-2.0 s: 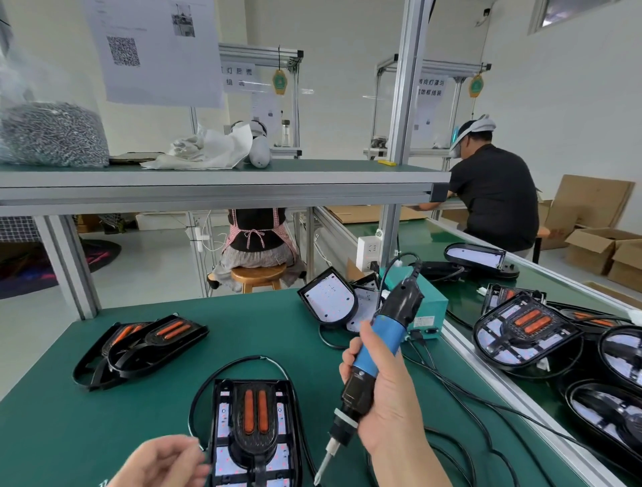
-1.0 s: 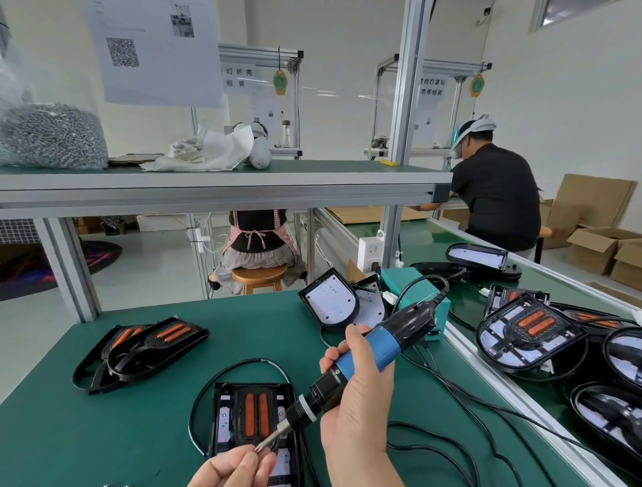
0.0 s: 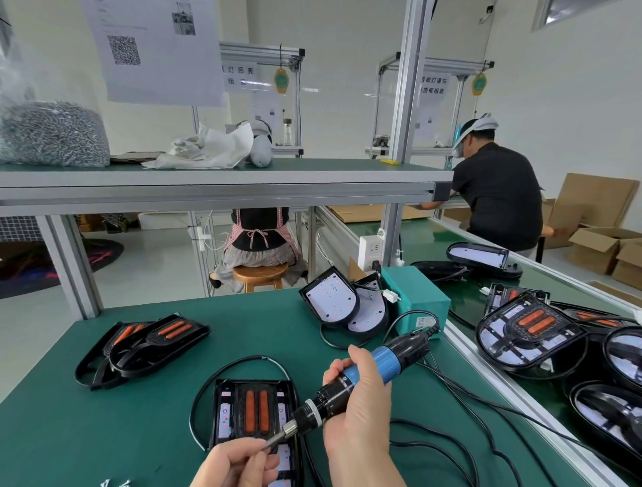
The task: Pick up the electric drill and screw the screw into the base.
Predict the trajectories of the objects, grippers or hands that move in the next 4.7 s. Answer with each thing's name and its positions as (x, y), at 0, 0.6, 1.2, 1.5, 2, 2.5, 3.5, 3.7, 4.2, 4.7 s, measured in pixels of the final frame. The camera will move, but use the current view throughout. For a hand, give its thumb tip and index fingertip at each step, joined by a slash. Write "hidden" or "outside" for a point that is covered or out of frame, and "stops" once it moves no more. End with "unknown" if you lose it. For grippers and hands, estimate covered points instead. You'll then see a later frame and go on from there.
blue and black electric screwdriver: (353, 378) (345, 375) (350, 359) (371, 337) (367, 325) (340, 317) (329, 315) (335, 316) (414, 353) (411, 354)
small silver screw: (263, 449) (249, 462) (255, 444) (282, 412) (294, 403) (289, 399) (284, 399) hidden hidden hidden
left hand: (259, 467)/(269, 463) (276, 468)/(268, 437) (291, 474)/(285, 442) (234, 436)/(227, 433) (273, 432)/(241, 409) (270, 430)/(246, 411) (269, 426)/(247, 408) (268, 425)/(243, 404) (287, 388)/(293, 383) (285, 394)/(292, 397)
right hand: (342, 348)/(356, 355) (336, 346)/(349, 353) (340, 331)/(353, 336) (359, 311)/(373, 314) (356, 303)/(372, 299) (326, 302)/(341, 296) (310, 301)/(326, 294) (319, 299)/(336, 290) (408, 325)/(418, 325) (402, 327)/(409, 326)

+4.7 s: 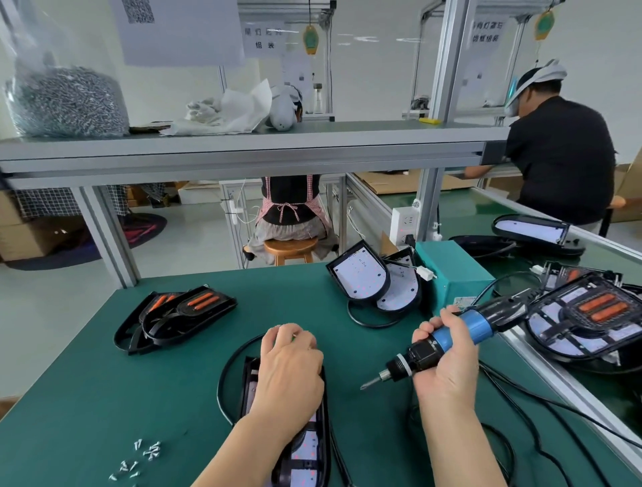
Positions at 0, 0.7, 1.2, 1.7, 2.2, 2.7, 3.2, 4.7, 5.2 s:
blue and black electric screwdriver: (446, 338) (453, 324) (432, 330) (410, 326) (397, 297) (371, 295) (365, 298) (402, 298) (414, 337)
small silver screw: hidden (329, 379) (319, 386) (296, 382) (304, 366) (310, 377) (310, 378) hidden hidden
left hand: (308, 371)/(316, 374) (333, 392)/(337, 380) (310, 394)/(318, 390) (294, 392)/(300, 373) (264, 378)/(232, 346) (295, 382)/(255, 378) (294, 380)/(254, 379) (294, 380)/(256, 379) (146, 442)/(150, 456)
right hand: (437, 308)/(445, 308) (448, 288)/(464, 285) (425, 292)/(449, 289) (402, 299)/(415, 293) (387, 271)/(406, 271) (353, 280)/(370, 272) (347, 283)/(364, 277) (389, 267)/(404, 264) unknown

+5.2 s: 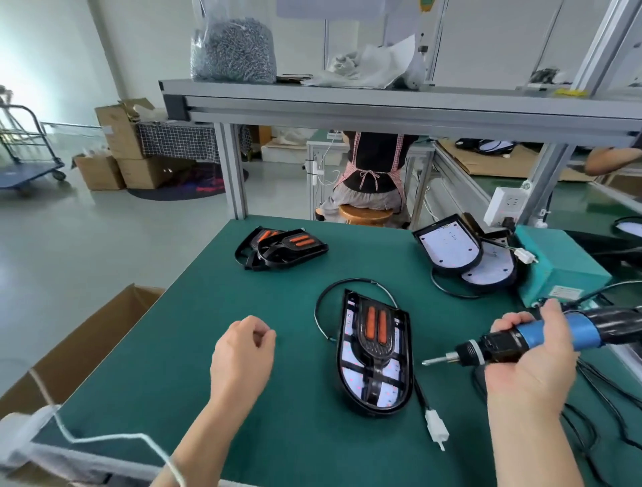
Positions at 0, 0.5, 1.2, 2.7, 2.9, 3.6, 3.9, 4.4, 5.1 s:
blue and black electric screwdriver: (518, 300) (528, 343) (522, 326) (517, 335) (513, 338) (520, 328) (505, 307) (479, 307) (475, 308)
small silver screw: hidden hidden (394, 358) (395, 363) (394, 360) (391, 354) (401, 358) (400, 373) (399, 374)
left hand: (265, 330)/(268, 340) (242, 348)/(245, 351) (390, 373)/(393, 368) (388, 369)/(403, 365) (387, 369)/(399, 360) (376, 367)/(370, 339) (373, 346)/(344, 328) (383, 355)/(356, 342) (382, 355)/(357, 341)

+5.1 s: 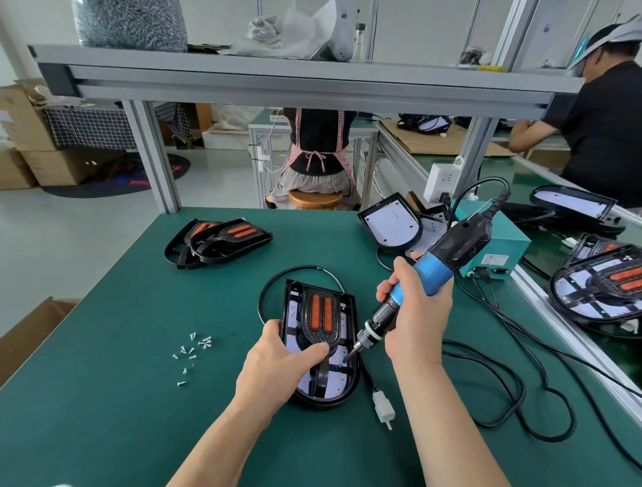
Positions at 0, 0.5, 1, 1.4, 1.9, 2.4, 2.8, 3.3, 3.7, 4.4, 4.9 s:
blue and black electric screwdriver: (414, 284) (402, 285) (395, 287) (400, 286) (408, 291) (435, 310) (427, 315) (427, 317) (428, 317) (427, 315) (434, 312)
left hand: (327, 343)/(303, 332) (327, 342)/(304, 332) (327, 341)/(303, 331) (328, 341)/(303, 331) (328, 341)/(304, 331) (328, 340)/(303, 335) (220, 345)/(224, 340) (175, 377)/(175, 376) (168, 384)/(177, 374) (175, 390)/(193, 390) (278, 366)/(281, 348)
right hand: (397, 260)/(412, 258) (381, 264)/(399, 257) (372, 274)/(389, 267) (372, 274)/(382, 263) (380, 275)/(389, 251) (430, 280)/(430, 282) (426, 284)/(420, 284) (424, 286)/(420, 286) (424, 287)/(420, 288) (423, 287)/(419, 288) (428, 280)/(430, 287)

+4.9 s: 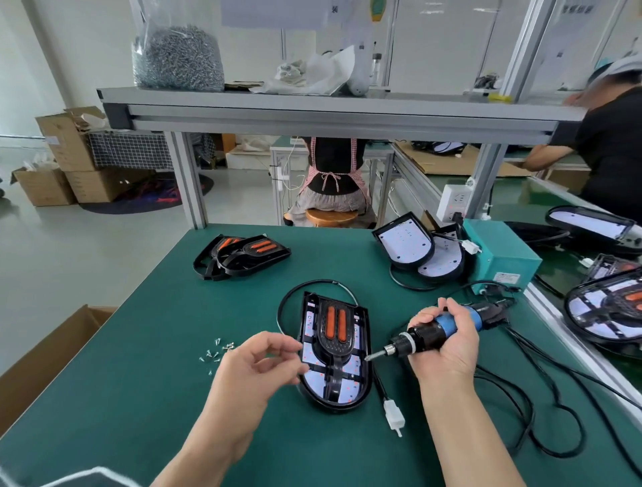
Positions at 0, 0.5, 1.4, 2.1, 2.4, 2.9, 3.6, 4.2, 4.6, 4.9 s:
blue and black electric screwdriver: (445, 325) (441, 292) (438, 291) (434, 294) (436, 294) (431, 302) (390, 281) (372, 280) (362, 281) (366, 283)
small silver screw: (304, 360) (343, 343) (340, 345) (337, 350) (340, 349) (335, 347) (321, 352) (314, 355) stops
left hand: (297, 369)/(300, 351) (335, 345)/(342, 348) (335, 348)/(344, 355) (332, 351)/(340, 356) (333, 353)/(341, 357) (327, 355)/(335, 345) (351, 371)/(298, 330) (346, 374)/(304, 330) (346, 371)/(306, 325) (347, 373)/(309, 331)
right hand: (440, 295)/(441, 302) (438, 254)/(444, 257) (432, 259)/(444, 255) (430, 261)/(441, 256) (430, 262)/(442, 257) (426, 269)/(438, 274) (374, 260)/(392, 255) (351, 261)/(367, 249) (338, 264)/(352, 249) (344, 272)/(360, 267)

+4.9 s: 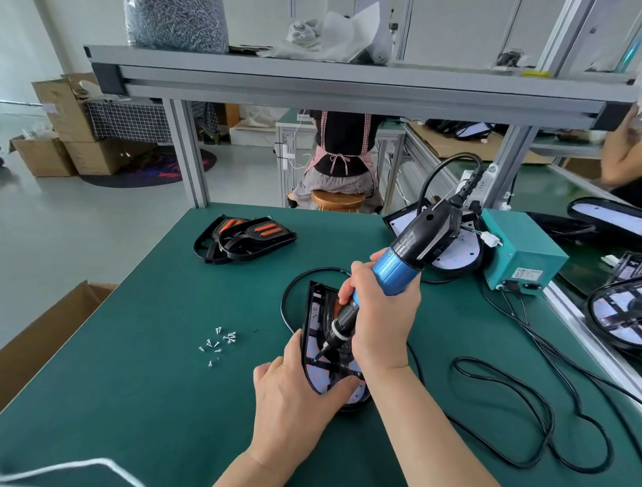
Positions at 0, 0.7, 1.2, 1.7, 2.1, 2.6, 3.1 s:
blue and black electric screwdriver: (381, 280) (395, 262) (466, 315) (464, 327) (464, 327) (464, 326) (474, 311)
left hand: (356, 376)/(314, 326) (356, 377)/(312, 322) (358, 378)/(313, 324) (257, 326)/(251, 317) (245, 324)/(232, 323) (231, 312)/(233, 320) (364, 355)/(377, 351)
right hand: (357, 266)/(374, 262) (361, 244)/(374, 218) (462, 280)/(465, 286) (470, 294)/(455, 296) (468, 295)/(455, 296) (468, 295)/(456, 297) (477, 274)/(470, 278)

